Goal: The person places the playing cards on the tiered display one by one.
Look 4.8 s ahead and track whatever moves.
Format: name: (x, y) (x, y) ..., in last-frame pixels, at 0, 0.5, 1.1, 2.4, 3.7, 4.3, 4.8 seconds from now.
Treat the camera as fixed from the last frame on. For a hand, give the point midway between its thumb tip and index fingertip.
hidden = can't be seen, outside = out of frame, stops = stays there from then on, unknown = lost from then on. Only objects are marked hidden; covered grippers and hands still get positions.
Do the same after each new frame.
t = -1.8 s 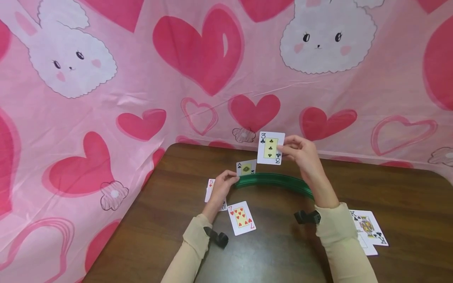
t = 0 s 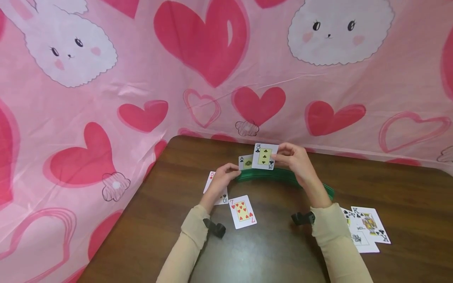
three of clubs playing card: (265, 156) (264, 159) (261, 161) (254, 166) stops
right hand: (274, 152) (273, 155) (270, 158) (262, 164) stops

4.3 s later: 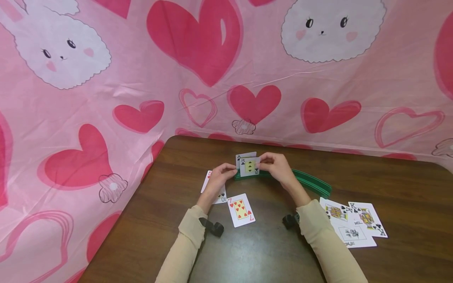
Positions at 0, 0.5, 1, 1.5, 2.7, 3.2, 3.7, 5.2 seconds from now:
right hand: (257, 164) (256, 164) (256, 164) (256, 165) (293, 172) (320, 183) (332, 196) (333, 217)

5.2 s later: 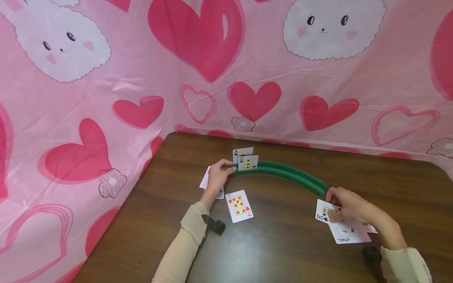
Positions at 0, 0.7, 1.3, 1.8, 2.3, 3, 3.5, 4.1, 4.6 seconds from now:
king of spades playing card: (331, 212) (331, 215) (333, 211) (334, 194) (332, 186) (330, 175) (326, 166) (316, 152) (312, 147)
right hand: (331, 212) (332, 214) (331, 208) (335, 187) (337, 176) (338, 171) (335, 160) (324, 147) (319, 142)

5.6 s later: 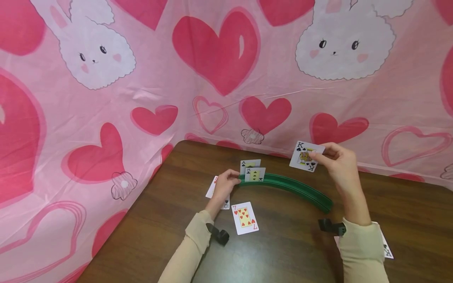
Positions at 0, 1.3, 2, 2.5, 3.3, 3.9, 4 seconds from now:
king of spades playing card: (306, 156) (296, 159) (289, 160) (283, 163) (280, 164) stops
right hand: (314, 151) (303, 152) (294, 156) (288, 159) (285, 160) (282, 161) (282, 161)

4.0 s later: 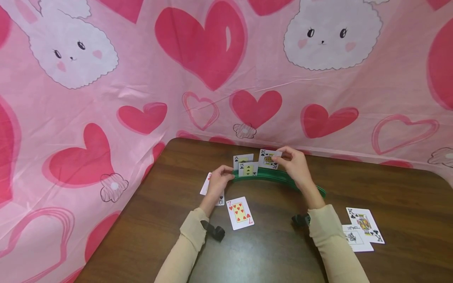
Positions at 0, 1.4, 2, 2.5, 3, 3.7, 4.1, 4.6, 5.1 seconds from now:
right hand: (274, 155) (271, 159) (271, 159) (288, 152) (293, 152) (315, 162) (331, 170) (347, 189) (342, 222)

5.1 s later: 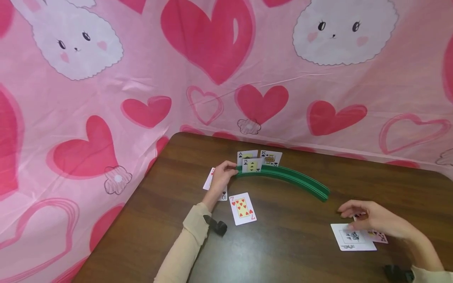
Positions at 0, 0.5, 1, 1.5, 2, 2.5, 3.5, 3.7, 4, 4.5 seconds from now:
joker playing card: (352, 237) (352, 238) (351, 235) (357, 206) (368, 193) (367, 183) (349, 165) (353, 164) (352, 164) (344, 156)
right hand: (346, 221) (341, 233) (339, 223) (356, 195) (363, 177) (364, 168) (348, 150) (349, 149) (349, 148) (340, 142)

